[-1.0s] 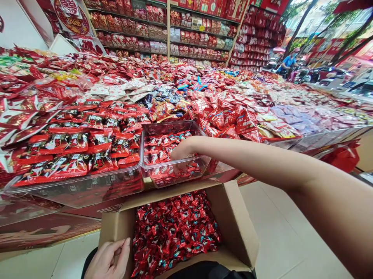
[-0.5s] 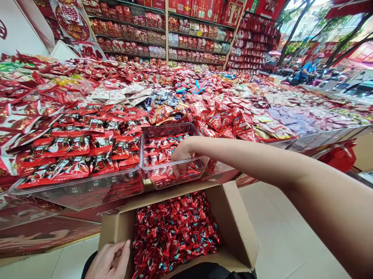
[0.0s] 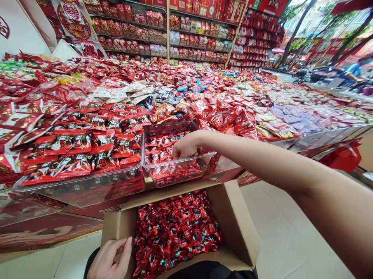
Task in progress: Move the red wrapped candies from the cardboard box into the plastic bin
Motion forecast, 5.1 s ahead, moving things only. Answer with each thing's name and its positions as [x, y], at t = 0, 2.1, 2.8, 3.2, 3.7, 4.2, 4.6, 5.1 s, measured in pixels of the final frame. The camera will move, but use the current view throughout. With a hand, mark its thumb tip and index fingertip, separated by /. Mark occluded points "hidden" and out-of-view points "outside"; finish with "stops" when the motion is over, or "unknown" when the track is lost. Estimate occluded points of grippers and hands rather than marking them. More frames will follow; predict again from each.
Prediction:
red candy with white patch: hidden hidden [134, 222] [134, 222] [134, 223] [133, 221] [172, 221] hidden
right hand: [184, 166]/[178, 165] [198, 199]/[190, 199] unknown

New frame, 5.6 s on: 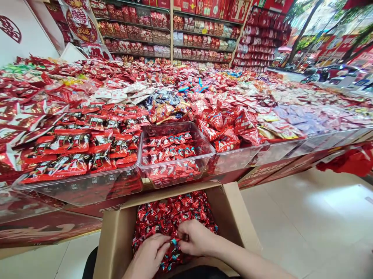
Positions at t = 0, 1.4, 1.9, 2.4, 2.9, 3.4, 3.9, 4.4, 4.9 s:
red and teal wrapped candy: hidden hidden hidden hidden hidden [174, 231] [175, 241] hidden hidden
left hand: [167, 244]/[173, 235] [131, 216]/[132, 205] [132, 216]/[133, 205] [135, 216]/[136, 205] [135, 216]/[137, 205] [172, 236]/[172, 224] [160, 231]/[163, 221] [128, 215]/[127, 209] [128, 216]/[128, 211]
right hand: [182, 243]/[180, 242] [187, 153]/[185, 154] [183, 146]/[182, 147] [202, 220]/[198, 223] [166, 242]/[168, 236] [175, 229]/[179, 228] [191, 238]/[182, 233] [194, 152]/[191, 148] [193, 157]/[191, 155]

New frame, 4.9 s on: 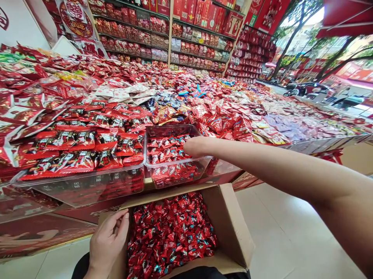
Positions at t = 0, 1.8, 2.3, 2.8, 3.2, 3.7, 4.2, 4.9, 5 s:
red and teal wrapped candy: hidden hidden hidden hidden hidden hidden [185, 224] [179, 235] [182, 230]
left hand: [128, 217]/[127, 212] [128, 217]/[128, 211] [128, 217]/[128, 211] [129, 217]/[128, 211] [129, 217]/[128, 211] [130, 217]/[130, 212] [175, 227]/[174, 217] [178, 221]/[183, 230] [167, 219]/[174, 222]
right hand: [195, 158]/[192, 156] [189, 168]/[185, 167] [196, 170]/[193, 172] [187, 157]/[184, 160] [181, 159]/[182, 160] [197, 236]/[191, 223] [187, 233]/[188, 212] [192, 248]/[182, 244] [199, 237]/[188, 237]

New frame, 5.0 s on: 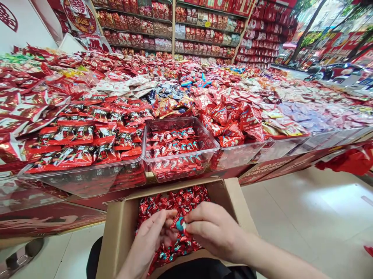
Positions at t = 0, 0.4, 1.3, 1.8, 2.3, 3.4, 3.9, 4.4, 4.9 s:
left hand: [166, 212]/[174, 216] [136, 210]/[138, 204] [139, 213]/[142, 208] stops
right hand: [196, 233]/[185, 233] [182, 148]/[185, 145] [180, 165]/[179, 160] [180, 162]/[177, 161] [171, 167]/[171, 162] [185, 152]/[183, 153] [178, 166]/[180, 158] [169, 167]/[172, 163] [183, 188]/[181, 190]

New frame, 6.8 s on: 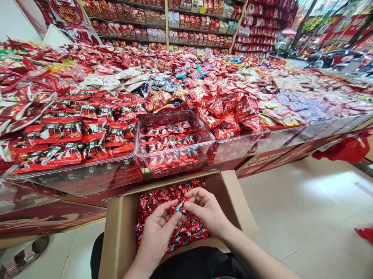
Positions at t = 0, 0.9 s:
red and teal wrapped candy: [180, 206] [166, 198]
right hand: [185, 206]/[186, 199] [180, 211]/[165, 210]

